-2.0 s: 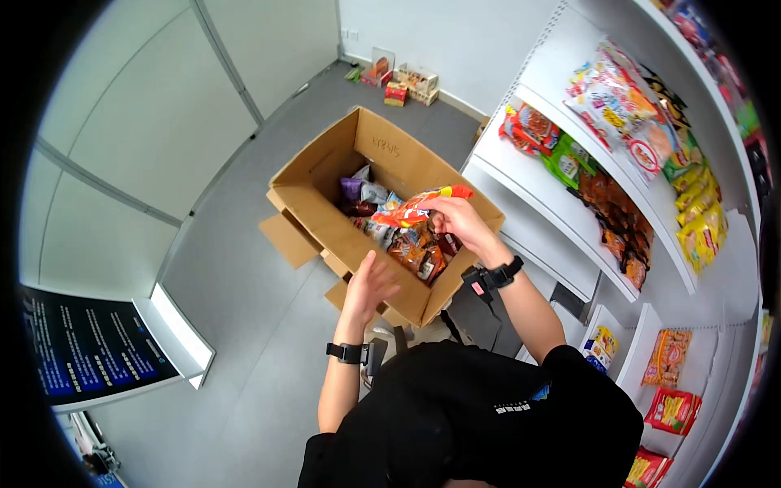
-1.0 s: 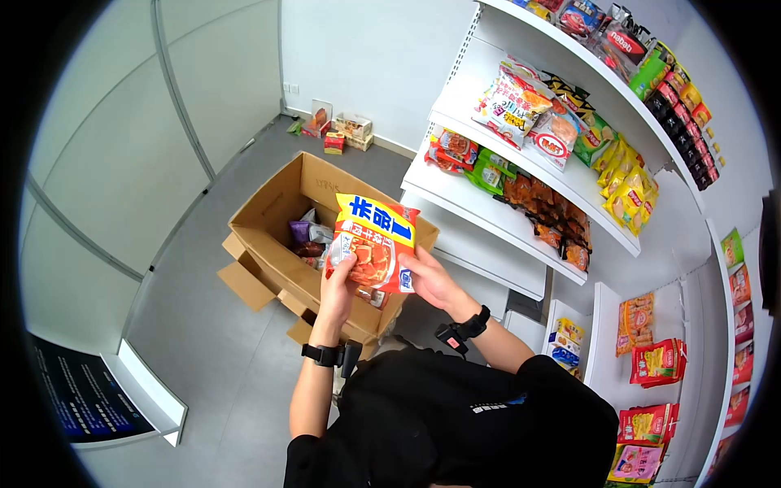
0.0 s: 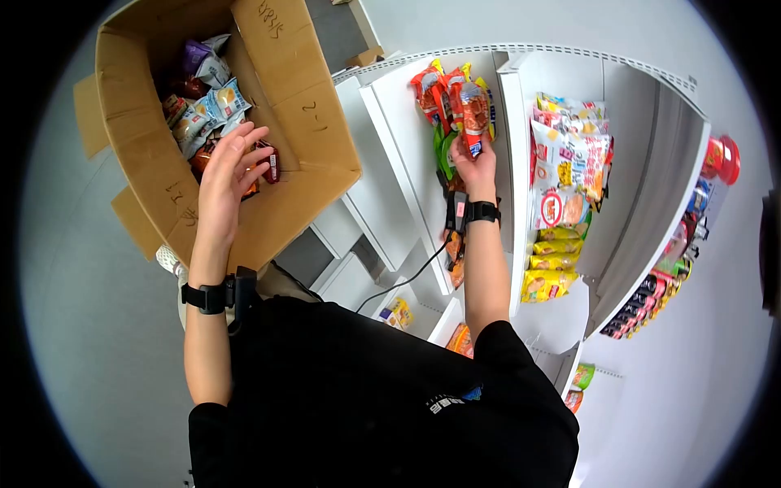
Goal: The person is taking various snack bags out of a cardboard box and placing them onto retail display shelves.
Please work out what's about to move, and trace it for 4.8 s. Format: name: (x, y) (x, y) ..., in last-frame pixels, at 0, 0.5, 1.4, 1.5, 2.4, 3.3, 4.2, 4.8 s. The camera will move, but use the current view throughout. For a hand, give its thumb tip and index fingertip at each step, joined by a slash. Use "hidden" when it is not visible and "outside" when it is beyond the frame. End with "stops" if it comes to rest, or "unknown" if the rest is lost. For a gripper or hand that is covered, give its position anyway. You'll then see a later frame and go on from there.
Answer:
red and yellow snack bag: (473, 116) (475, 96) (476, 100) (477, 100) hidden hidden hidden hidden
left hand: (237, 138)/(252, 126) (249, 104)/(264, 98) (244, 103)/(259, 98) (247, 103)/(263, 98) (91, 269)/(114, 226) (234, 375)/(232, 337) (177, 406)/(176, 372) (101, 268)/(118, 248)
right hand: (486, 134)/(474, 128) (487, 113)/(475, 117) (490, 125)/(477, 125) (491, 131)/(476, 133) (384, 285)/(366, 277) (383, 395)/(376, 389) (368, 377)/(361, 373) (376, 329)/(366, 322)

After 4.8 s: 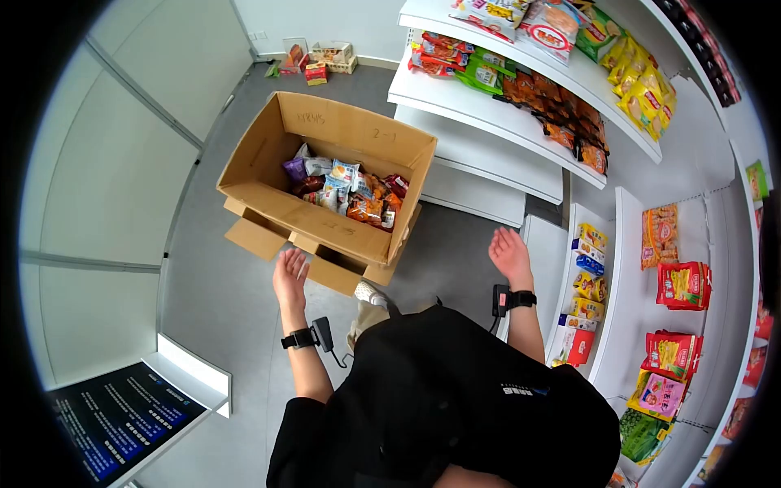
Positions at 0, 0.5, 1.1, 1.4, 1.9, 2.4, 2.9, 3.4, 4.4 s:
orange and black snack bag: (365, 210) (365, 210) (365, 210) (365, 210) (365, 213) (360, 212) (360, 210) (356, 213) (356, 194)
left hand: (280, 254)/(292, 250) (270, 220)/(281, 218) (274, 208)/(280, 211) (272, 210)/(279, 213) (273, 222)/(280, 223) (275, 218)/(281, 220) (275, 217)/(282, 219) stops
right hand: (512, 231)/(502, 230) (456, 167)/(447, 170) (365, 140)/(362, 147) (369, 179)/(370, 188) (376, 202)/(377, 206) (372, 202)/(374, 206) (372, 197)/(374, 203) (369, 201)/(369, 204) (370, 185)/(370, 185)

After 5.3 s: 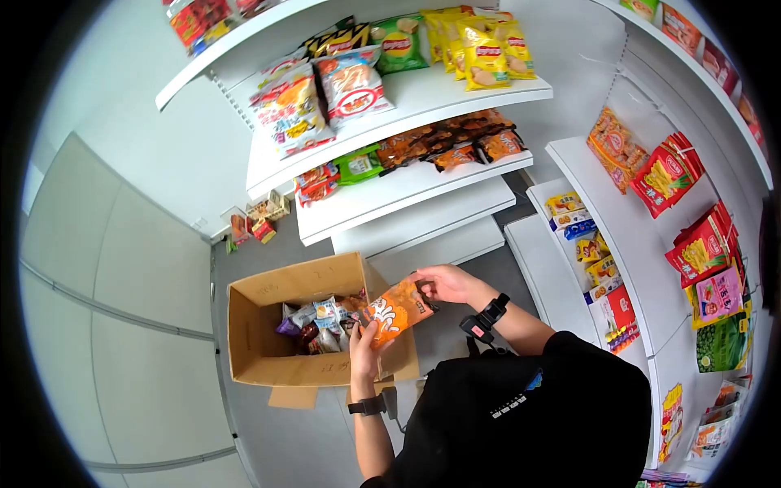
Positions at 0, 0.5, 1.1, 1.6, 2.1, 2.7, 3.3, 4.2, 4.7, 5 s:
orange and black snack bag: (395, 311) (466, 235) (449, 227) (421, 143) (425, 115) (418, 125) hidden hidden hidden hidden
left hand: (371, 323)/(372, 314) (444, 252)/(441, 248) (416, 237)/(406, 233) (342, 284)/(343, 278) (372, 335)/(373, 325) (409, 330)/(408, 321) (335, 364)/(337, 357) (296, 378)/(305, 374) (303, 384)/(313, 378) (302, 383)/(313, 377)
right hand: (420, 270)/(412, 278) (500, 235)/(489, 244) (476, 218)/(473, 224) (449, 149)/(446, 153) (441, 118)/(436, 122) (428, 130)/(425, 148) (334, 231)/(338, 245) (346, 310)/(351, 315) (379, 308)/(384, 313) (374, 316)/(374, 315)

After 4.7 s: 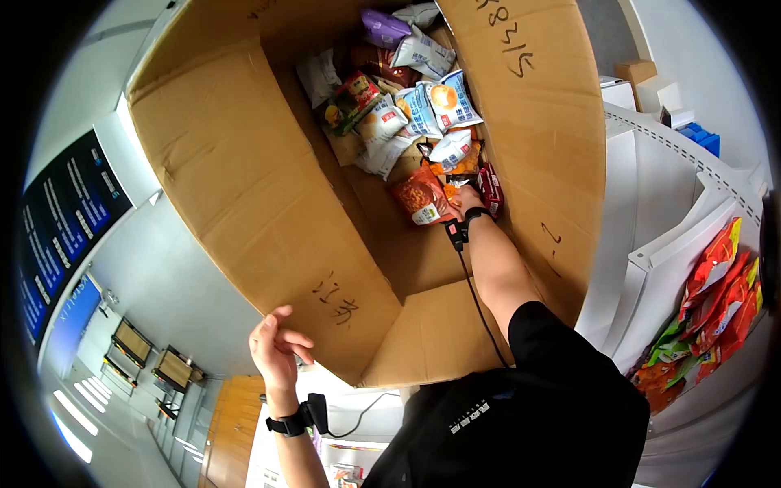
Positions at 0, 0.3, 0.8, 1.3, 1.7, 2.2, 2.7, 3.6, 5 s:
orange and black snack bag: (455, 195) (449, 198) (435, 204) outside outside outside outside (599, 445) hidden
left hand: (264, 317)/(290, 310) (265, 318)/(291, 311) (273, 332)/(294, 317) outside/(391, 472) outside outside outside (429, 442)/(444, 426) (391, 456)/(407, 441)
right hand: (461, 188)/(454, 190) (449, 193)/(450, 192) (447, 199)/(441, 196) outside outside outside/(439, 484) outside/(448, 484) (583, 446)/(581, 443) (588, 441)/(583, 440)

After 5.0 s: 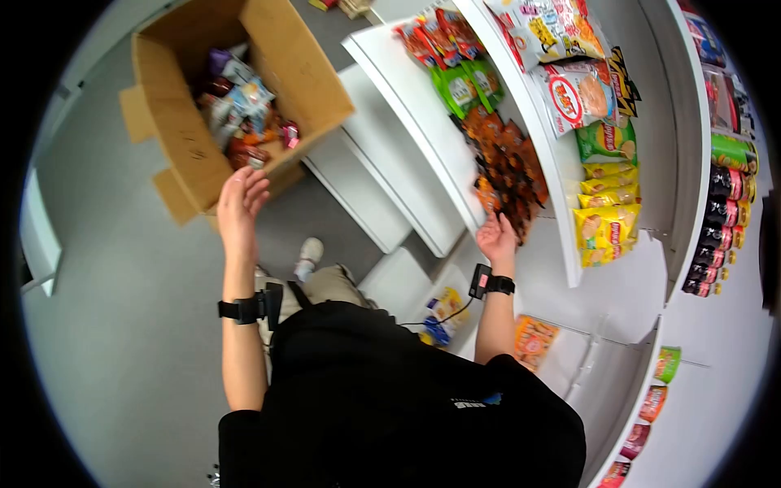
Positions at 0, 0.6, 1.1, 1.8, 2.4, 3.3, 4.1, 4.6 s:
orange and black snack bag: hidden hidden (262, 129) (262, 129) (259, 142) (234, 86) (401, 252) (491, 255)
left hand: (237, 177)/(251, 168) (156, 162)/(170, 156) (154, 80)/(160, 86) (141, 101)/(150, 105) (143, 103)/(148, 113) (199, 66)/(220, 85) (398, 249)/(397, 243) (414, 290)/(405, 262)
right hand: (502, 213)/(495, 215) (437, 138)/(426, 139) (319, 26)/(307, 33) (266, 138)/(261, 140) (267, 142)/(263, 144) (261, 84)/(252, 90) (415, 291)/(401, 280) (483, 289)/(482, 280)

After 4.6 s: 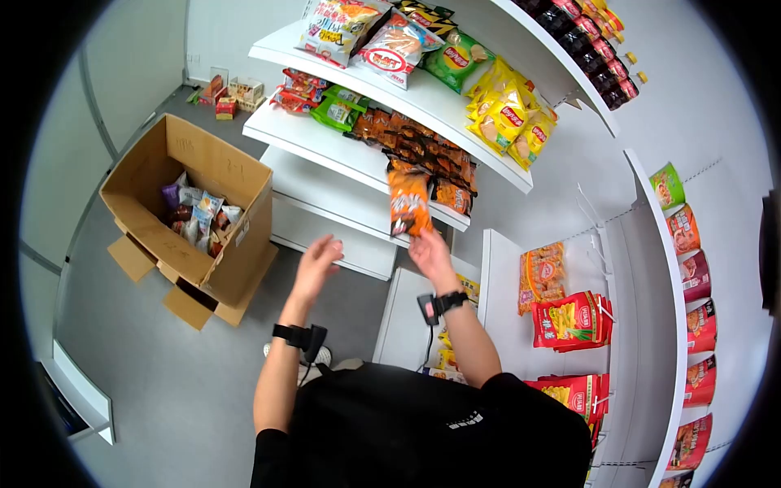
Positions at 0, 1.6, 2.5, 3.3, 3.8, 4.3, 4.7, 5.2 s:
orange and black snack bag: (409, 200) (433, 134) hidden hidden hidden hidden hidden hidden
right hand: (423, 230)/(420, 226) (449, 133)/(441, 137) (313, 203)/(306, 211) (212, 133)/(209, 139) (213, 152)/(211, 159) (215, 164)/(209, 174) (211, 221)/(214, 229) (213, 252)/(214, 255)

